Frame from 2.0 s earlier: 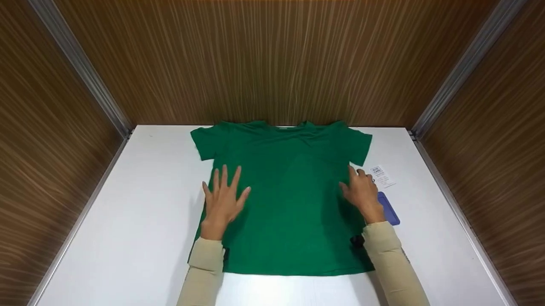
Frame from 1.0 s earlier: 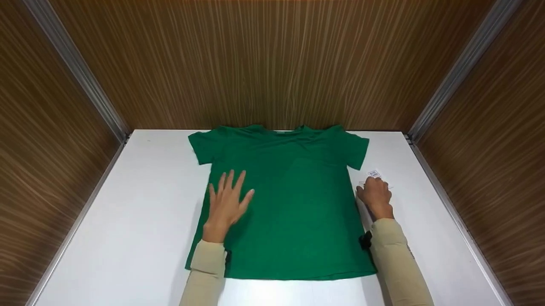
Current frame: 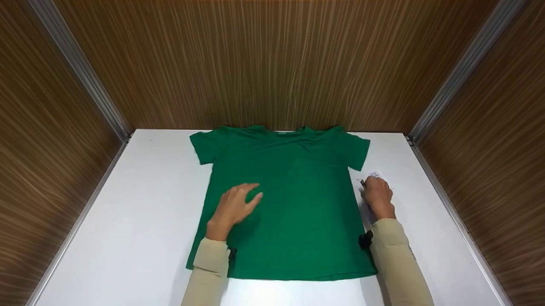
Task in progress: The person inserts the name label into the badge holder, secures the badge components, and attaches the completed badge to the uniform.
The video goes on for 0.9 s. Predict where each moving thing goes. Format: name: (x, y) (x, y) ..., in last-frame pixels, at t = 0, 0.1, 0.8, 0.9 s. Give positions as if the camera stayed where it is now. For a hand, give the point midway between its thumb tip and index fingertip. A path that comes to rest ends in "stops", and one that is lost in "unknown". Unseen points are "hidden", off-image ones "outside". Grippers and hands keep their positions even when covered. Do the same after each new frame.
metal badge clip with clear strap: (363, 183) (362, 180) (343, 162) (340, 162)
right hand: (369, 186) (369, 184) (350, 163) (346, 163)

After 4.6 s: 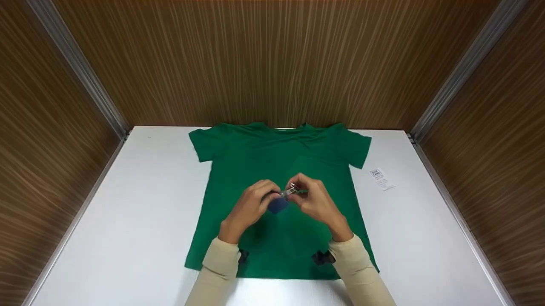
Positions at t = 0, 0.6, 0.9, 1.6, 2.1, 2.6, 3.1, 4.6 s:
blue badge holder: (277, 204) (274, 205) (273, 204) (274, 207) (272, 203) (273, 200) (273, 196) (274, 193)

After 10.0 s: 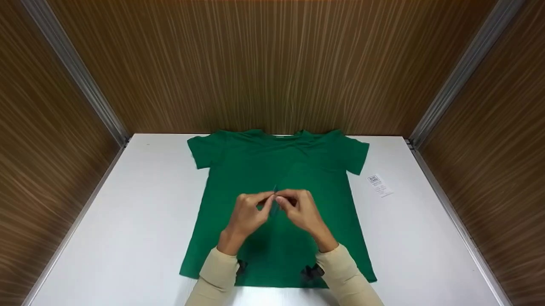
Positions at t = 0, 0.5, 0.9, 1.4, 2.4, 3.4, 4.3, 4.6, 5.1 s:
metal badge clip with clear strap: (275, 195) (275, 196) (273, 197) (275, 195) (279, 192) (278, 193) (287, 190) stops
right hand: (278, 195) (278, 194) (277, 193) (280, 193) (285, 189) (284, 190) (292, 187) stops

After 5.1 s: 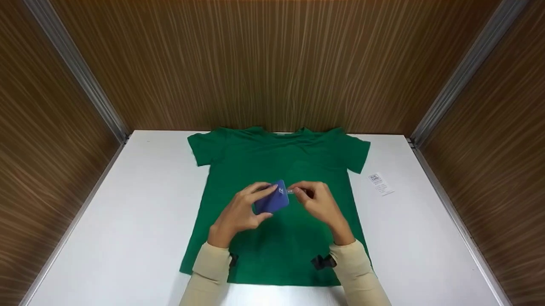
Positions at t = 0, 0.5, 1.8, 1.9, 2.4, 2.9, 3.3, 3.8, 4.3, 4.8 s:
metal badge clip with clear strap: (290, 191) (291, 193) (296, 190) (298, 191) (314, 188) (321, 186) stops
right hand: (295, 187) (297, 188) (304, 188) (307, 190) (322, 187) (330, 183) stops

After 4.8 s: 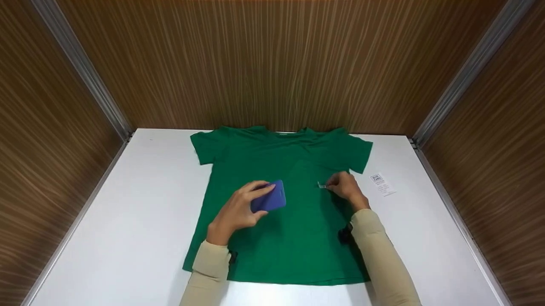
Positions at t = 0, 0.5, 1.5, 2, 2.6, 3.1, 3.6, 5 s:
blue badge holder: (269, 197) (269, 197) (270, 197) (270, 199) (272, 200) (275, 201) (277, 203) (282, 204)
right hand: (333, 184) (333, 183) (330, 178) (322, 180) (313, 190) (306, 191) (299, 191) (295, 194)

